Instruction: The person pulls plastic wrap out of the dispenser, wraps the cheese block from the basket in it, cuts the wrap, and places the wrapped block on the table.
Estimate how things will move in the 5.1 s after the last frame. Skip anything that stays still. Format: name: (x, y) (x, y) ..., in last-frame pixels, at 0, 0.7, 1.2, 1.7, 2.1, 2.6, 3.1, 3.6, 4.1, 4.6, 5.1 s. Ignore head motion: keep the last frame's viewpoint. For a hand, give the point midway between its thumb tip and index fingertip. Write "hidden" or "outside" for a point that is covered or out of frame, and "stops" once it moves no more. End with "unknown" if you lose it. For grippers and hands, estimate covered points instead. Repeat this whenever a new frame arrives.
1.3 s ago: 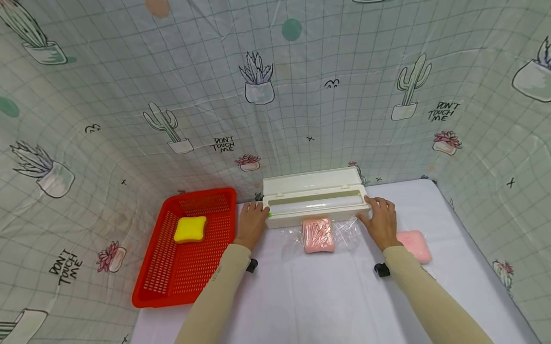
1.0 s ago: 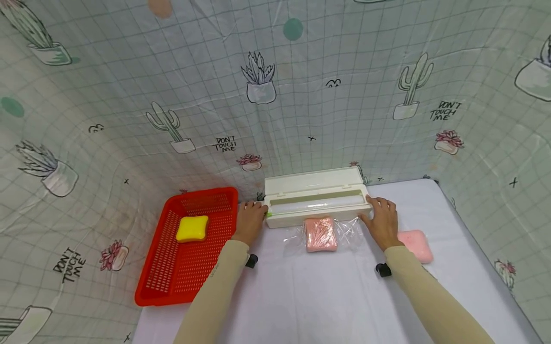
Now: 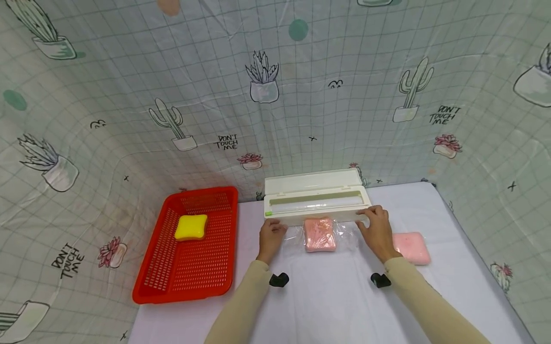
pink block in plastic wrap: (319, 235) (320, 234) (320, 238) (319, 236) (320, 236) (320, 236) (315, 242) (313, 238) (313, 239) (315, 250) (317, 253)
left hand: (285, 223) (294, 225) (286, 228) (285, 234) (308, 232) (316, 236) (312, 235) (317, 256) (317, 258) (314, 257) (310, 252)
right hand: (359, 217) (352, 232) (359, 227) (359, 231) (340, 229) (326, 236) (323, 246) (338, 246) (334, 250) (332, 256) (328, 253)

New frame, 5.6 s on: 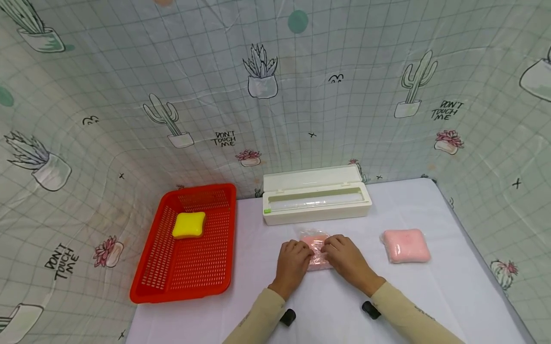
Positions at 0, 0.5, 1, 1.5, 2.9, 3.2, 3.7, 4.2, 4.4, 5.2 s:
pink block in plastic wrap: (317, 252) (316, 253) (316, 263) (318, 268) stops
left hand: (314, 252) (314, 259) (314, 269) (310, 259) (311, 249) (312, 255) (314, 267) stops
right hand: (326, 252) (325, 259) (327, 269) (324, 259) (322, 247) (324, 254) (322, 262) stops

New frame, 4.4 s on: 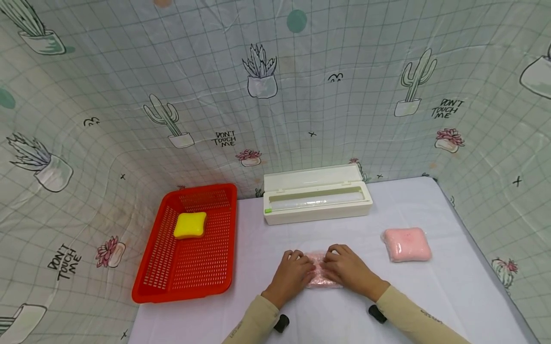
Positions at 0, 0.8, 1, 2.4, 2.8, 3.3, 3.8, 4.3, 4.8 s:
pink block in plastic wrap: (321, 269) (320, 270) (321, 271) (321, 269) (319, 267) (322, 273) (320, 269) (323, 268) (365, 279)
left hand: (316, 269) (318, 265) (317, 265) (322, 276) (316, 267) (307, 262) (317, 270) (320, 270) (361, 282)
right hand: (323, 266) (323, 262) (322, 262) (334, 258) (330, 260) (326, 252) (326, 265) (328, 265) (370, 275)

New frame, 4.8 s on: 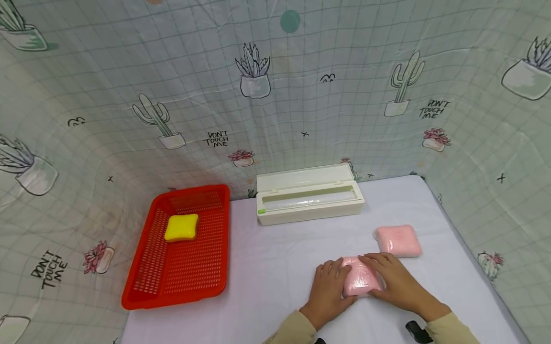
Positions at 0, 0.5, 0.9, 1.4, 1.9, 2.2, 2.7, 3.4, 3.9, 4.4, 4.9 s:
pink block in plastic wrap: (359, 276) (403, 281) (412, 278) (415, 283) stops
left hand: (355, 280) (394, 285) (403, 282) (396, 286) (332, 261) (300, 240) (276, 219) (278, 213) (276, 208) stops
right hand: (363, 272) (408, 278) (418, 274) (419, 278) (387, 258) (364, 242) (348, 211) (344, 206) (345, 202) (346, 199) (346, 196)

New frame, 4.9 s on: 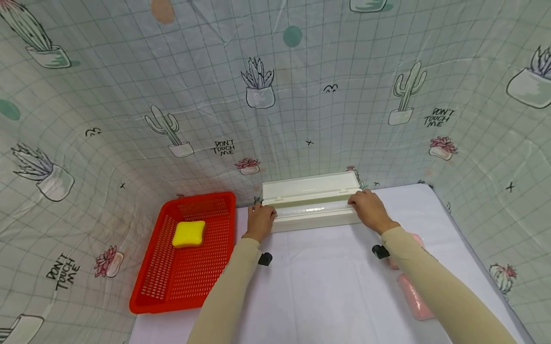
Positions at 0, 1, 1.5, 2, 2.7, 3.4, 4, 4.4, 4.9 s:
clear plastic wrap sheet: (313, 207) (313, 206) (313, 203) (313, 199) (312, 193) (313, 188) (313, 184) (312, 180) (313, 176)
left hand: (278, 215) (277, 210) (274, 205) (272, 200) (267, 189) (261, 177) (258, 168) (256, 164) (252, 156)
right hand: (351, 204) (354, 200) (355, 194) (359, 186) (363, 177) (367, 163) (371, 152) (373, 144) (376, 135)

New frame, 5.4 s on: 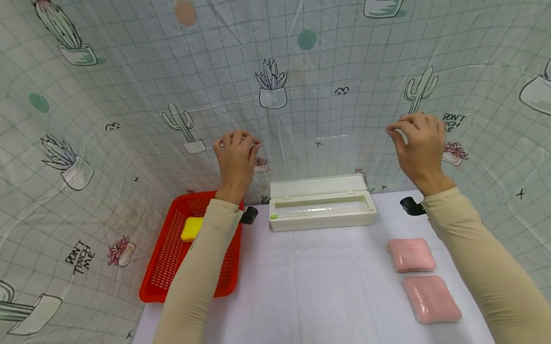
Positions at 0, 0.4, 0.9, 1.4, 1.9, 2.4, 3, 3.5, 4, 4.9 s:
clear plastic wrap sheet: (323, 171) (323, 167) (324, 164) (325, 165) (331, 211) (334, 270) (334, 277) stops
left hand: (262, 143) (261, 135) (260, 129) (259, 130) (274, 236) (287, 327) (287, 343) (283, 325) (228, 234) (206, 229)
right hand: (390, 129) (393, 120) (395, 112) (399, 112) (404, 221) (400, 329) (401, 342) (397, 341) outside outside

